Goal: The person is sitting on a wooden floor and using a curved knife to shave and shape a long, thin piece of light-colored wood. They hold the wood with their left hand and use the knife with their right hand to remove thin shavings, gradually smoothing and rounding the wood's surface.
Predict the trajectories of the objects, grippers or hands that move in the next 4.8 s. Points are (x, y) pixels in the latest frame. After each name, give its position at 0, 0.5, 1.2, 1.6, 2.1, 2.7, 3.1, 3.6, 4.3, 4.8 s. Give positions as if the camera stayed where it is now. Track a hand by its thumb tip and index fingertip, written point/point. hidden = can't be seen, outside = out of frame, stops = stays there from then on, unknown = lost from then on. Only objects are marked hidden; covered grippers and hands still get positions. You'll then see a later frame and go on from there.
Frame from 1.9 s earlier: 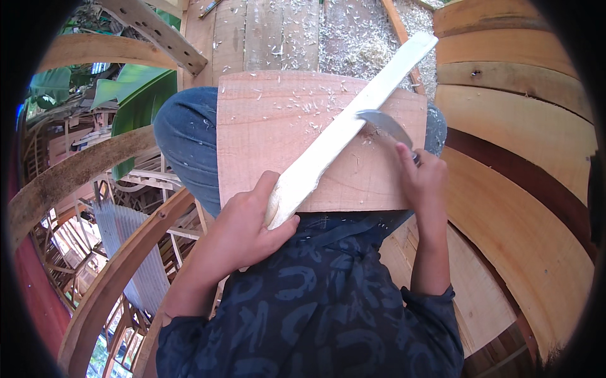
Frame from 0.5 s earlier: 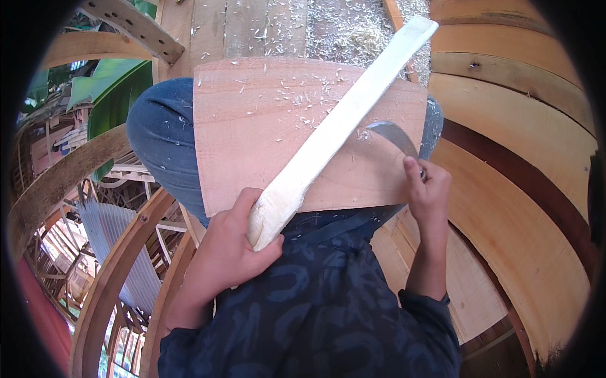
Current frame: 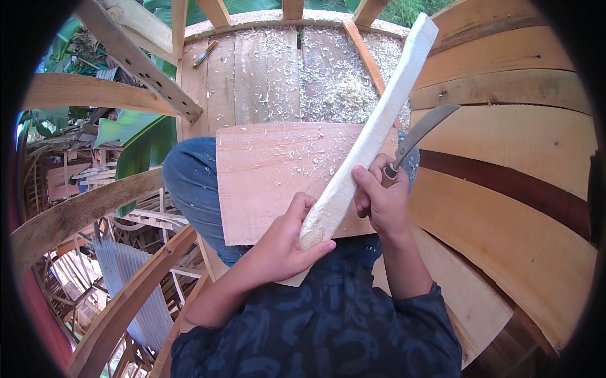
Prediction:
long pale wooden stick: (365, 151) (335, 159) (340, 164) (341, 167) (343, 163) (329, 160) (310, 157) (301, 158) (305, 156) (309, 162)
curved knife: (403, 151) (341, 187) (357, 184) (400, 136) (365, 174) (361, 157) (370, 141) (381, 123) (391, 115) (386, 123)
left hand: (334, 239)/(322, 201) (319, 231)/(318, 202) (315, 238)/(311, 216) (311, 238)/(307, 218) (303, 244)/(303, 216) (282, 243)/(281, 215) (259, 252)/(260, 224) (254, 256)/(253, 237) (253, 259)/(250, 240) (247, 258)/(247, 230)
right hand: (355, 164)/(375, 181) (343, 193)/(364, 202) (358, 188)/(382, 195) (391, 152)/(408, 171) (364, 180)/(390, 191) (362, 165)/(382, 181) (363, 156)/(381, 171) (373, 134)/(388, 151) (386, 119)/(398, 142) (383, 130)/(397, 152)

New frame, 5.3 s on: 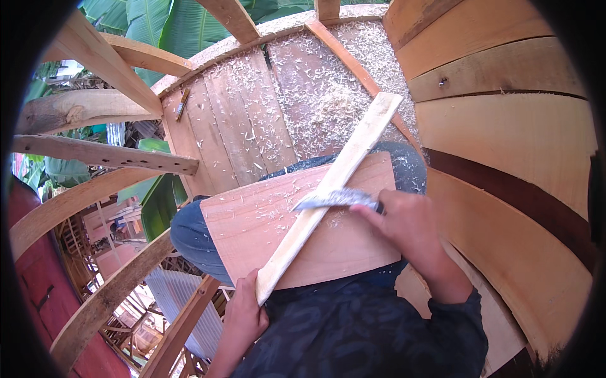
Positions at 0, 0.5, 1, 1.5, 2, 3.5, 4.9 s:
long pale wooden stick: (324, 194) (329, 204) (335, 206) (335, 206) (334, 208) (309, 230) (267, 76)
curved knife: (360, 198) (399, 150) (387, 182) (399, 163) (386, 183) (427, 129) (432, 165)
left hand: (257, 306)/(253, 271) (259, 306)/(256, 271) (263, 306)/(260, 269) (263, 307)/(260, 271) (264, 305)/(260, 270) (265, 304)/(261, 276) (279, 218)/(270, 175)
right hand: (361, 198)/(394, 203) (386, 175)/(412, 188) (391, 182)/(420, 191) (392, 173)/(420, 182) (381, 192)/(409, 198) (417, 148)/(437, 170) (416, 157)/(424, 178)

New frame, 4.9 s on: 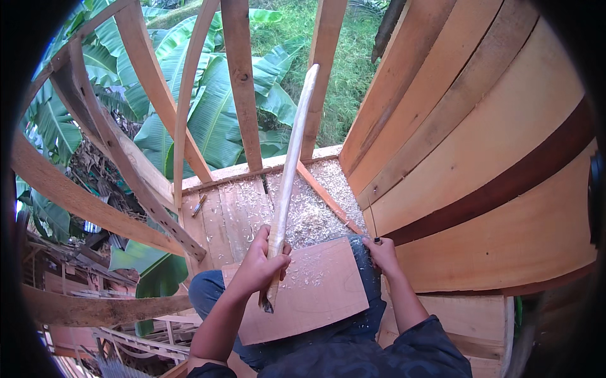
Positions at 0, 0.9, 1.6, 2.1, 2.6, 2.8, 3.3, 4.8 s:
long pale wooden stick: (287, 184) (320, 173) (330, 180) (329, 182) (319, 187) (302, 222) (294, 269) (286, 277)
curved knife: (375, 240) (355, 173) (353, 207) (350, 209) (334, 215) (321, 245) (312, 285) (325, 282)
left hand: (289, 258)/(281, 238) (311, 232)/(309, 208) (323, 236)/(317, 213) (319, 239)/(314, 216) (307, 242)/(303, 215) (293, 272)/(290, 248) (275, 318)/(275, 303) (270, 344)/(265, 324)
right hand: (363, 238)/(372, 250) (338, 184)/(335, 192) (338, 210)/(344, 228) (358, 216)/(361, 217) (340, 227)/(344, 229) (328, 253)/(337, 255) (330, 295)/(336, 295) (329, 286)/(344, 293)

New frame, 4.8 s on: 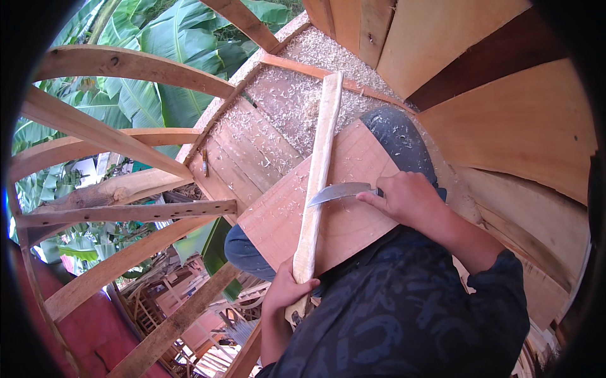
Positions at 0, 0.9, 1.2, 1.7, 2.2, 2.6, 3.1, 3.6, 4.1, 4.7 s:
long pale wooden stick: (315, 194) (319, 196) (321, 194) (326, 193) (326, 195) (327, 194) (326, 200) (329, 193) (329, 198) (339, 196)
curved knife: (358, 189) (352, 172) (355, 164) (354, 197) (357, 188) (353, 194) (406, 115) (397, 145) (373, 168) (392, 133)
left hand: (319, 282)/(312, 257) (324, 285)/(316, 259) (327, 284)/(317, 256) (329, 284)/(320, 255) (328, 286)/(318, 253) (328, 284)/(319, 253) (324, 291)/(317, 259) (312, 290)/(300, 266) (313, 280)/(301, 265) (310, 280)/(304, 270)
right hand: (362, 196)/(389, 194) (351, 188)/(382, 184) (356, 173)/(388, 171) (358, 199)/(390, 193) (362, 184)/(392, 180) (359, 195)/(389, 188) (399, 126)/(427, 137) (406, 164)/(415, 154) (392, 190)/(388, 173) (404, 170)/(402, 151)

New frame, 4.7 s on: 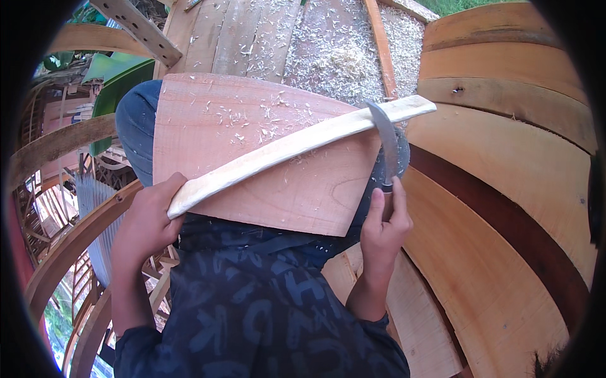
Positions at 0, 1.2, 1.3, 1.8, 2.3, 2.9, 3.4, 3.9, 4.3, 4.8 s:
long pale wooden stick: (284, 149) (284, 140) (285, 137) (282, 133) (279, 135) (278, 133) (278, 131) (278, 132) (279, 132) (270, 142)
curved knife: (391, 159) (328, 163) (343, 155) (361, 140) (389, 126) (373, 127) (326, 141) (378, 123) (360, 133) (318, 156)
left hand: (181, 208)/(182, 191) (180, 203)/(183, 189) (184, 202)/(185, 188) (185, 201)/(185, 188) (188, 204)/(188, 188) (191, 204)/(192, 188) (191, 203)/(193, 186) (194, 200)/(198, 183) (192, 199)/(199, 182) (197, 198)/(197, 188)
right hand: (365, 195)/(379, 179) (341, 190)/(352, 170) (343, 186)/(353, 166) (352, 173)/(366, 156) (375, 157)/(390, 145) (366, 160)/(377, 147) (332, 171)/(342, 155) (365, 156)/(370, 162) (358, 164)/(362, 168) (322, 188)/(332, 174)

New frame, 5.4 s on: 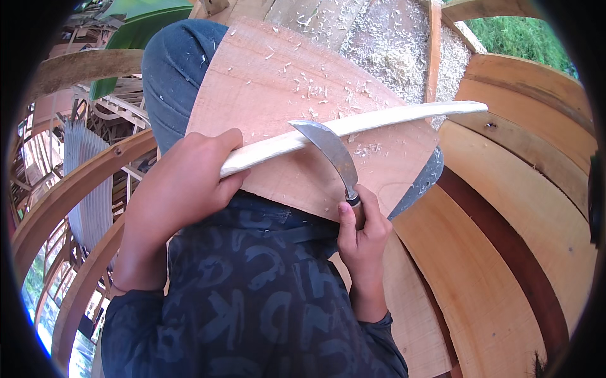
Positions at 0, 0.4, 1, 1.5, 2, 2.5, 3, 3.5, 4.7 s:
long pale wooden stick: (331, 129) (331, 129) (335, 126) (334, 124) (338, 122) (336, 122) (338, 126) (344, 133) (338, 122)
curved knife: (346, 170) (423, 162) (351, 165) (445, 175) (386, 159) (365, 149) (384, 154) (421, 159) (388, 149)
left hand: (239, 171)/(232, 157) (237, 168)/(231, 158) (234, 169)/(233, 159) (234, 169)/(230, 160) (239, 168)/(232, 159) (232, 170)/(225, 162) (232, 173)/(223, 164) (225, 183)/(225, 162) (211, 177)/(217, 163)
right hand: (339, 201)/(352, 188) (400, 188)/(408, 181) (345, 196)/(358, 182) (427, 193)/(430, 189) (371, 186)/(382, 177) (358, 175)/(370, 162) (377, 180)/(382, 172) (409, 180)/(412, 175) (388, 175)/(395, 169)

